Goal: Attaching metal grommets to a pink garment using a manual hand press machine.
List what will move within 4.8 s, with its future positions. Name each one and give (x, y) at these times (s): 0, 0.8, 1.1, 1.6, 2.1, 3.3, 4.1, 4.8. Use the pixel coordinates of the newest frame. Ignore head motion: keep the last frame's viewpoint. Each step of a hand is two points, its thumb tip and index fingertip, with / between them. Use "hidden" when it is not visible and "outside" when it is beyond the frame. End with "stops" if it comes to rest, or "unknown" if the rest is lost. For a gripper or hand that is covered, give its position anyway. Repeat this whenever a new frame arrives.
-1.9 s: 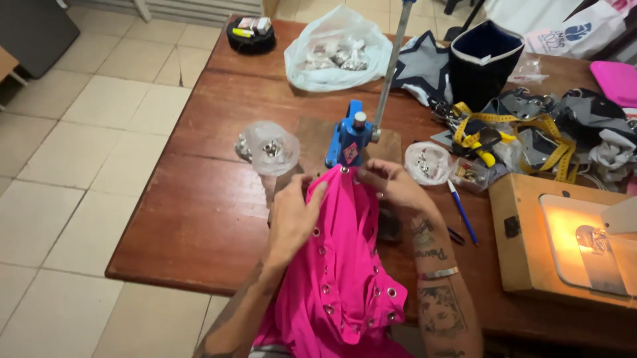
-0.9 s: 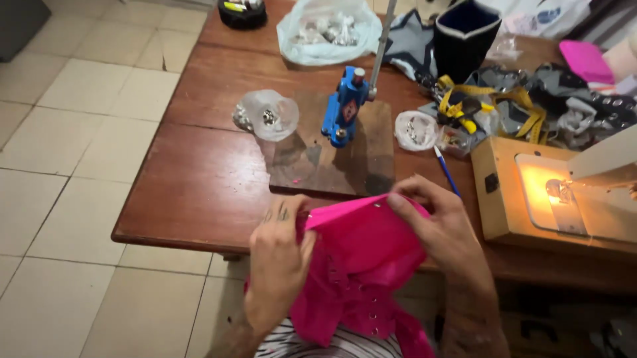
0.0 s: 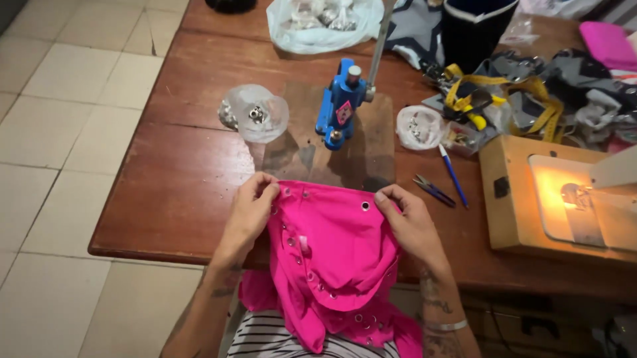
pink garment: (333, 261) (340, 261) (341, 265) (341, 271) (338, 271) (333, 273) stops
dark blue thread snips: (434, 191) (434, 191) (434, 191) (432, 186) (391, 213) (359, 224) (354, 218) (355, 218)
left hand: (278, 185)/(281, 186) (345, 203)/(345, 194) (346, 208)/(345, 194) (344, 215)/(331, 199) (343, 212)/(329, 199) (345, 210)/(328, 199) (344, 216)/(328, 200) (342, 216)/(328, 199)
right hand: (380, 195)/(374, 201) (382, 191)/(376, 197) (378, 195)/(377, 198) (435, 195)/(439, 183) (393, 215)/(394, 218) (365, 242)/(355, 225) (352, 227)/(354, 219) (353, 228)/(356, 222)

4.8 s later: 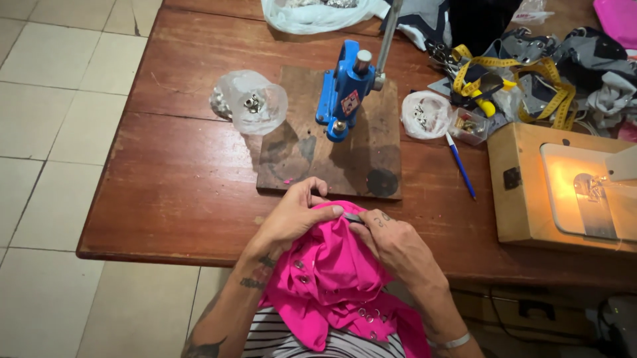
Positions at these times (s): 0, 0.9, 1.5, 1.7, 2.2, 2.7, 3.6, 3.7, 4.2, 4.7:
dark blue thread snips: (355, 219) (359, 219) (358, 221) (360, 222) (417, 202) (444, 195) stops
left hand: (341, 216)/(325, 198) (341, 214)/(323, 197) (342, 214)/(323, 197) (343, 215)/(324, 198) (340, 213)/(323, 198) (347, 216)/(332, 198) (327, 213)/(310, 201) (326, 215)/(312, 202) (333, 217)/(319, 199) (327, 218)/(311, 204)
right hand: (354, 229)/(357, 222) (361, 228)/(361, 222) (360, 228)/(360, 223) (358, 226)/(360, 224) (406, 204)/(410, 200) (368, 209)/(362, 198) (341, 187)/(341, 180) (320, 174)/(315, 164) (243, 103)/(231, 94) (341, 142)/(339, 139)

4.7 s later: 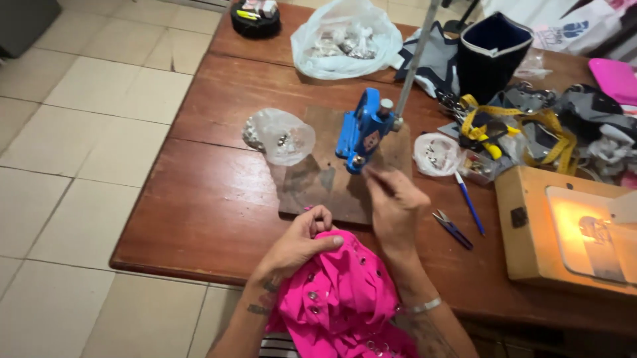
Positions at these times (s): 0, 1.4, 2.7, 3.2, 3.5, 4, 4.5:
pink garment: (338, 296) (338, 292) (348, 246) stops
left hand: (343, 243)/(328, 229) (343, 241)/(327, 226) (351, 152)/(347, 154) (347, 151)/(352, 143) (356, 162)/(356, 150) stops
right hand: (360, 173)/(359, 170) (379, 190)/(386, 181) (366, 144)/(368, 151) (363, 145)/(367, 153) stops

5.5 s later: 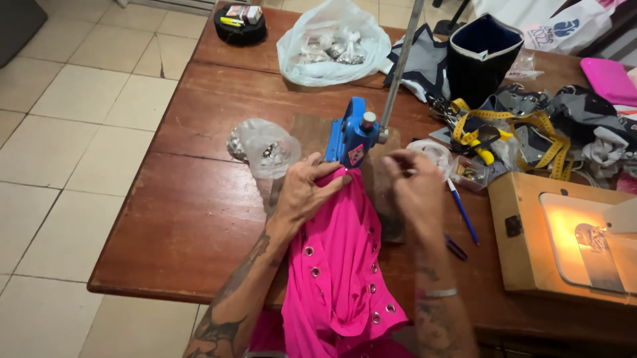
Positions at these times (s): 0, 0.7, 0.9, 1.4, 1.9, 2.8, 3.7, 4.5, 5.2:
metal press lever with blue grip: (401, 62) (401, 62) (401, 62) (401, 62) (401, 62) (401, 62) (401, 62) (401, 62) (432, 83)
left hand: (347, 178)/(344, 168) (350, 180)/(346, 170) (348, 179)/(344, 168) (347, 179)/(345, 167) (349, 178)/(350, 168) (345, 176)/(346, 167) (346, 181)/(347, 167) (348, 69)/(350, 46) (522, 77)/(502, 91)
right hand: (384, 160)/(387, 154) (401, 158)/(405, 152) (371, 160)/(374, 159) (369, 153)/(370, 160) (364, 152)/(364, 159) (350, 171)/(355, 168) (326, 183)/(336, 174) (342, 174)/(348, 171) (347, 173)/(355, 170)

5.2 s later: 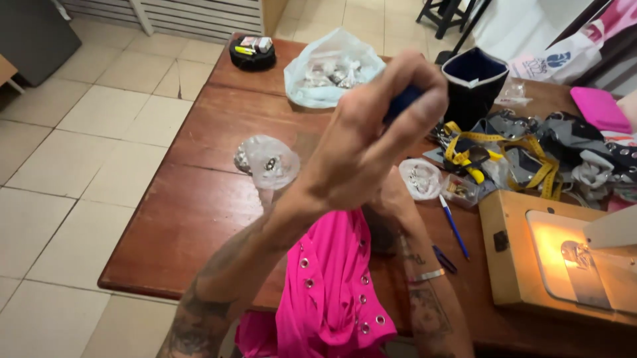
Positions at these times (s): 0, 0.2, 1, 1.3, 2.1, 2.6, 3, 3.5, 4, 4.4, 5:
pink garment: (326, 276) (326, 285) (315, 256) (313, 256) (329, 275) (330, 275) (329, 280) (330, 281) (331, 307) (336, 306) (332, 298)
dark blue thread snips: (444, 261) (444, 261) (444, 261) (444, 261) (444, 261) (444, 261) (444, 261) (444, 261) (444, 261) (424, 241) (384, 248)
metal press lever with blue grip: (398, 107) (376, 194) (355, 219) (357, 220) (372, 156) (381, 116) stops
small silver grommet: hidden hidden hidden hidden (340, 184) (342, 187) (341, 190) (345, 205) (353, 234) stops
left hand: (439, 103)/(436, 114) (411, 201)/(409, 207) (339, 229)/(319, 252) (342, 231)/(324, 251) unknown
right hand: (340, 188)/(348, 185) (347, 189)/(350, 185) (339, 190)/(344, 181) (339, 188)/(346, 181) (339, 187)/(350, 189) (353, 186)/(348, 184) (352, 180)/(350, 184) (352, 193)/(351, 196) (362, 226)/(365, 223) (422, 251)/(425, 239) (377, 254)/(379, 244)

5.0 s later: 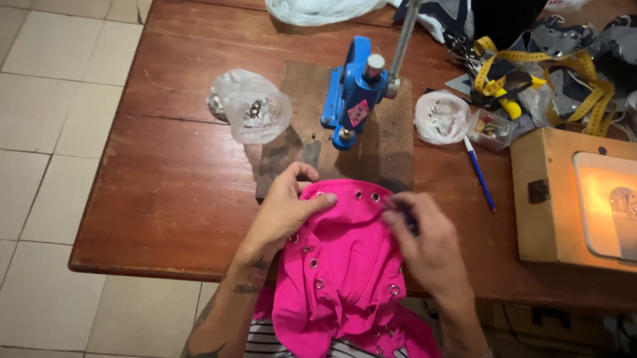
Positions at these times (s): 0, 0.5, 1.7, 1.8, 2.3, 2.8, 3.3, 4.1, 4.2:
dark blue thread snips: (406, 216) (362, 212) (363, 214) (365, 214) (357, 210) (352, 208) (365, 208) (350, 208) (352, 207)
right hand: (393, 216)/(395, 203) (350, 217)/(359, 206) (350, 216)/(357, 206) (354, 220)/(362, 206) (347, 210)/(351, 200) (348, 209)/(348, 199) (354, 208)/(356, 198) (351, 208)/(348, 198) (351, 209)/(348, 198)

